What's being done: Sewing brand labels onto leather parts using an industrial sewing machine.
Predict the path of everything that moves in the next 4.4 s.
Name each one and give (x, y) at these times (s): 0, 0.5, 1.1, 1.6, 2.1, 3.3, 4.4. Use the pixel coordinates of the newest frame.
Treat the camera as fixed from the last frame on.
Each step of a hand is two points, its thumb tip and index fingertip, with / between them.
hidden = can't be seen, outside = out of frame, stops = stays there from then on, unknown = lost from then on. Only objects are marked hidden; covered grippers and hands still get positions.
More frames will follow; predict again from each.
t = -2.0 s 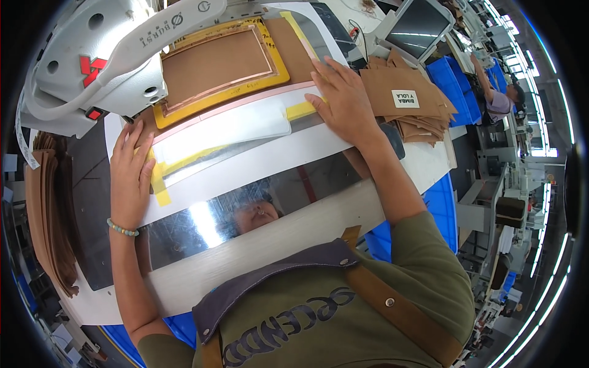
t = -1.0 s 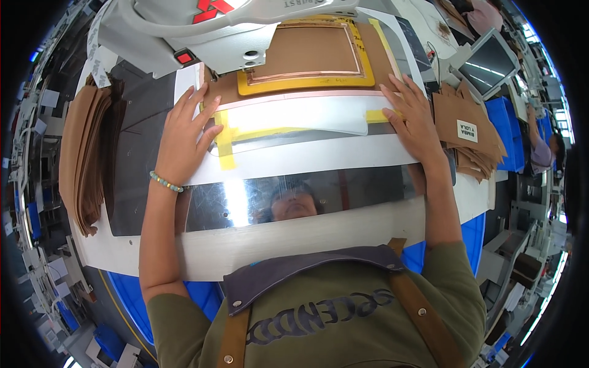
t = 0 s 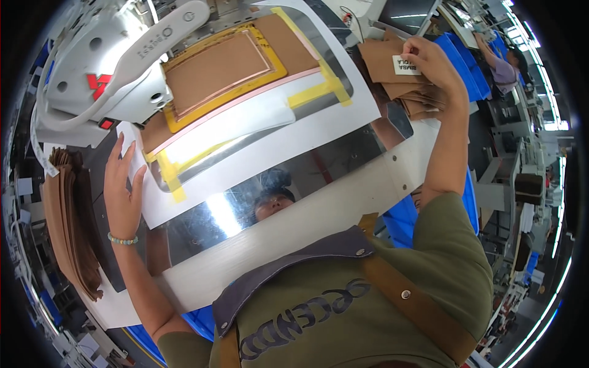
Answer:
small brown piece with white brand label: (398, 63) (263, 100) (240, 65) (212, 58) (210, 73) (217, 63) (217, 63)
left hand: (139, 168)/(132, 142) (149, 149)/(143, 127) (150, 135)/(145, 125) (160, 121)/(157, 115) (166, 113)/(169, 92) (168, 108)/(175, 92) (165, 94)/(166, 80)
right hand: (405, 55)/(411, 56) (248, 42)/(250, 40) (250, 58)/(255, 58) (208, 51)/(205, 50) (205, 70)/(205, 71) (200, 103)/(182, 113) (200, 100)/(181, 109)

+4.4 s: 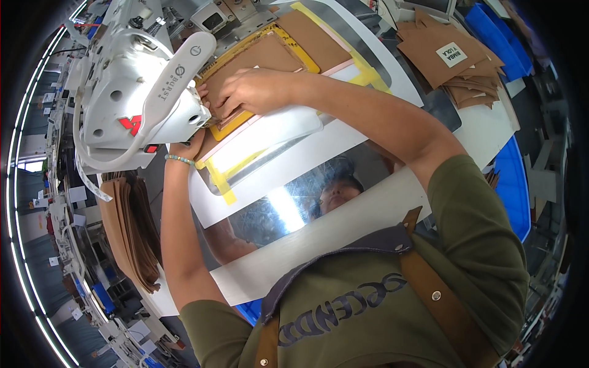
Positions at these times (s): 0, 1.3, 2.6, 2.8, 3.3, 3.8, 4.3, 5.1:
small brown piece with white brand label: (253, 68) (259, 100) (283, 110) (283, 111) (279, 113) (266, 118) (240, 137) (216, 155)
long brown leather panel: (262, 71) (262, 71) (277, 125) (274, 124) (269, 129) (255, 136) (229, 155) (203, 177)
left hand: (208, 104)/(207, 91) (193, 129)/(191, 116) (254, 151)/(255, 125) (256, 150)/(256, 124) (259, 147)/(254, 122) (261, 145)/(258, 121) (256, 147)/(252, 125) (230, 151)/(227, 132)
right hand: (243, 107)/(226, 118) (241, 104)/(225, 107) (326, 92)/(304, 79) (325, 91)/(303, 79) (324, 89)/(303, 81) (302, 99)/(281, 92) (278, 115)/(260, 108) (287, 134)/(270, 126)

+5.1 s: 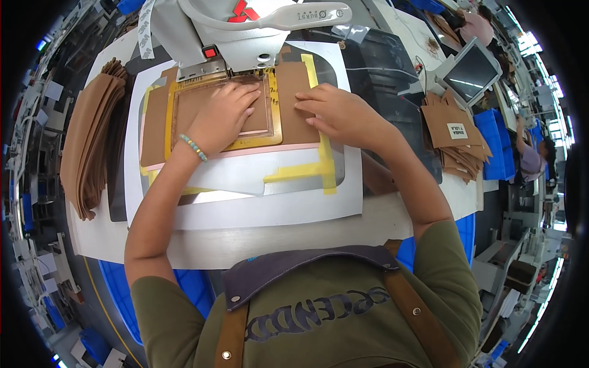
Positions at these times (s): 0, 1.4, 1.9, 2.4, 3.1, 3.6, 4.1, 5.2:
small brown piece with white brand label: (223, 110) (220, 103) (220, 87) (215, 73) (219, 75) (219, 75) (219, 75) (152, 132)
long brown leather panel: (225, 113) (222, 106) (223, 88) (223, 73) (223, 78) (223, 78) (304, 71) (150, 135)
left hand: (248, 110)/(256, 93) (243, 142)/(256, 116) (245, 117)/(256, 93) (243, 95)/(249, 81) (161, 101)/(159, 83) (186, 93)/(192, 74) (233, 83)/(237, 74) (98, 188)/(99, 166)
right hand: (310, 122)/(299, 108) (294, 104)/(283, 95) (304, 87)/(295, 80) (302, 88)/(294, 84) (336, 76)/(327, 68) (329, 120)/(319, 111) (310, 132)/(300, 110) (296, 119)/(294, 105)

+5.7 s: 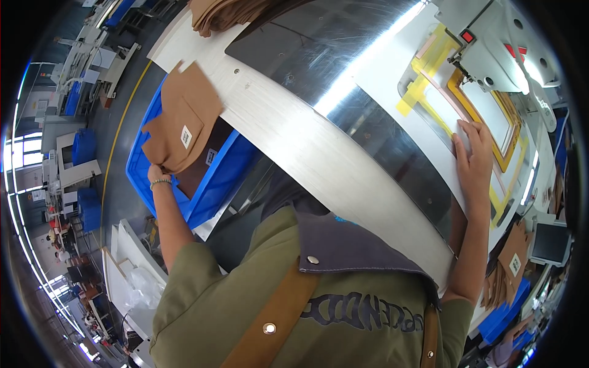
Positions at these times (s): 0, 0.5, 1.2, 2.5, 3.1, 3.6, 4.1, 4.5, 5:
small brown piece with white brand label: (184, 134) (199, 155) (202, 143) (209, 146) hidden hidden hidden hidden hidden
long brown leather panel: (184, 120) (199, 143) (198, 137) (204, 135) (205, 142) hidden hidden hidden hidden
thin white strip: (448, 115) (448, 115) (448, 115) (448, 115) (448, 115) (440, 123) (450, 132) (446, 126) (466, 110)
left hand: (151, 158)/(154, 152) (181, 175)/(179, 174) (214, 155)/(202, 137) (218, 156)/(216, 138) (145, 78)/(149, 73) (425, 128)/(445, 109) (432, 115)/(437, 104) (438, 114)/(438, 109) (440, 85)/(439, 83)
right hand: (458, 136)/(462, 124) (459, 136)/(463, 124) (460, 137)/(463, 123) (461, 141)/(464, 126) (456, 145)/(461, 129) (462, 153)/(454, 140) (479, 137)/(479, 128) (454, 138)/(459, 128) (485, 128)/(483, 123)

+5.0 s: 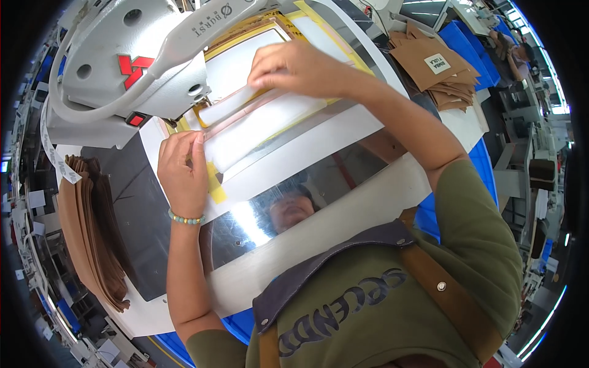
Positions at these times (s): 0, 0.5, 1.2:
thin white strip: (237, 99) (241, 82) (249, 70)
left hand: (201, 136)/(200, 132) (213, 146)/(201, 120) (223, 148)/(204, 120)
right hand: (258, 90)/(253, 87) (259, 80)/(255, 75) (268, 59)/(266, 57)

